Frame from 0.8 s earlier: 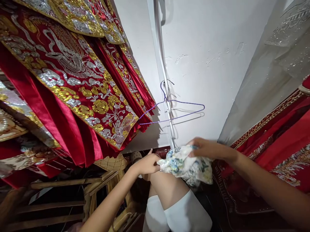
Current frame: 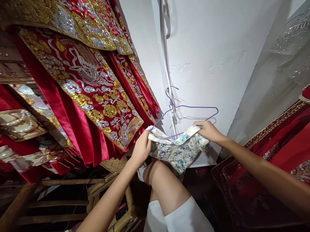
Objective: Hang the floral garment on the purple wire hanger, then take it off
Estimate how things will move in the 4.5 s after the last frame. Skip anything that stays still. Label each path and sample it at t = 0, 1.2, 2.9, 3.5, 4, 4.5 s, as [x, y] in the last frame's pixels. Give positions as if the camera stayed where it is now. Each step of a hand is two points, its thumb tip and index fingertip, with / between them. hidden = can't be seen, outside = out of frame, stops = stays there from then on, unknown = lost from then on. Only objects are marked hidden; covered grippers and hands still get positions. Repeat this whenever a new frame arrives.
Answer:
white floral garment: [178, 150] [180, 142] [177, 138] [172, 138] stops
purple wire hanger: [178, 118] [174, 118] [182, 110] [172, 121] stops
left hand: [150, 137]/[151, 137] [142, 131]/[149, 131] unknown
right hand: [197, 132]/[191, 132] [202, 124]/[191, 129] [199, 123]/[202, 107] [181, 168]/[178, 161] [182, 165]/[184, 164] [188, 164]/[186, 167]

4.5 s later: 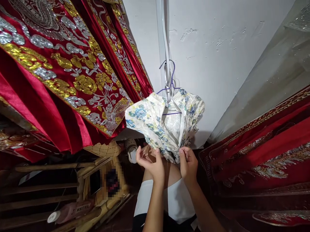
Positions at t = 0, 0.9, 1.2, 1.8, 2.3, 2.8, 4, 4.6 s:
white floral garment: [166, 124] [171, 128] [176, 126] [179, 128] [168, 122] [188, 125] [192, 152] [181, 148]
left hand: [158, 149]/[142, 146] [177, 157]/[178, 161] [164, 122]/[165, 115] [167, 103]/[167, 106] [120, 93]/[123, 99] [150, 108]/[144, 104] [203, 165]/[210, 159] [166, 144]/[158, 151]
right hand: [181, 149]/[179, 152] [180, 94]/[179, 98] [174, 103]/[175, 107] [168, 108]/[167, 110] [170, 137]/[172, 139] [180, 169]/[183, 168] [193, 133]/[192, 149] [180, 130]/[185, 132]

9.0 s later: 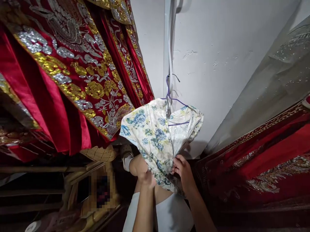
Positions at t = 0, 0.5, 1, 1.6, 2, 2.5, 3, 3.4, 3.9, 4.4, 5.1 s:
white floral garment: [162, 139] [169, 134] [170, 134] [172, 131] [172, 132] [171, 130] [171, 132] [171, 131] [171, 133] [179, 136] [162, 131]
left hand: [156, 162]/[160, 150] [162, 159]/[160, 149] [166, 158]/[165, 151] [172, 166]/[175, 164] [173, 166]/[176, 166] [173, 165]/[177, 164] [170, 164]/[173, 166] [171, 164]/[174, 165] [176, 164]/[178, 168] [169, 135]/[170, 127] [122, 122]/[125, 121]
right hand: [172, 158]/[175, 163] [169, 158]/[174, 168] [177, 160]/[182, 172] [174, 166]/[177, 175] [175, 162]/[176, 167] [173, 159]/[176, 161] [170, 160]/[173, 163] [172, 161]/[177, 169] [172, 123]/[169, 131] [175, 113]/[174, 122] [172, 152]/[172, 160]

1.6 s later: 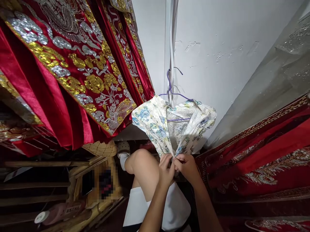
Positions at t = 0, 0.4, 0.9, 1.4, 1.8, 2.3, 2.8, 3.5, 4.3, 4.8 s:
white floral garment: [172, 127] [172, 128] [171, 126] [171, 127] [171, 127] [172, 128] [179, 131] [162, 127] [184, 147] [179, 146]
left hand: [172, 160]/[175, 159] [173, 160]/[176, 161] [174, 159]/[177, 158] [170, 159]/[173, 160] [172, 159]/[175, 160] [176, 158]/[178, 162] [170, 130]/[170, 122] [122, 117]/[125, 117] [178, 139]/[179, 138] [165, 140]/[158, 148]
right hand: [174, 160]/[177, 169] [175, 156]/[176, 162] [174, 154]/[176, 155] [170, 154]/[173, 158] [173, 156]/[177, 163] [172, 118]/[170, 126] [176, 108]/[175, 117] [172, 147]/[172, 154] [177, 126]/[169, 135] [180, 121]/[175, 117]

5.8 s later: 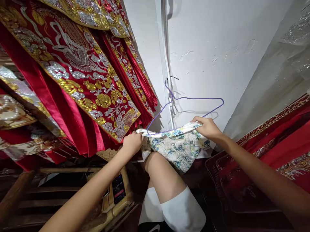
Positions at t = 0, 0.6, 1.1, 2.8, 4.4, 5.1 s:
white floral garment: [177, 146] [174, 147] [176, 149] [182, 141] [170, 127] [168, 134]
purple wire hanger: [180, 111] [180, 111] [180, 111] [169, 111] [175, 105] [172, 109]
left hand: [144, 136]/[141, 137] [142, 138]/[139, 132] [143, 127]/[146, 126] [141, 113]/[144, 108] [164, 135]/[162, 128] [171, 155]/[165, 146]
right hand: [197, 129]/[191, 125] [194, 132]/[187, 128] [196, 135]/[188, 131] unknown

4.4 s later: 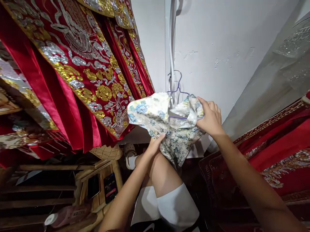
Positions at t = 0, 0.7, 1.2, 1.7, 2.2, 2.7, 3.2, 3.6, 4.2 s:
white floral garment: [170, 126] [166, 133] [169, 132] [173, 128] [172, 130] [176, 128] [180, 130] [173, 130] [186, 143]
left hand: [164, 133]/[161, 127] [169, 154]/[162, 145] [165, 155]/[162, 148] [173, 157]/[172, 154] [176, 158]/[173, 161] [175, 138]/[175, 128] [155, 107]/[156, 108] [133, 123]/[135, 120] [159, 146]/[159, 148]
right hand: [196, 116]/[198, 99] [178, 149]/[178, 149] [177, 152]/[179, 161] [173, 157]/[175, 163] [179, 125]/[180, 131] [179, 106]/[179, 113] [172, 123]/[173, 131] [179, 146]/[179, 154] [184, 152]/[181, 159]

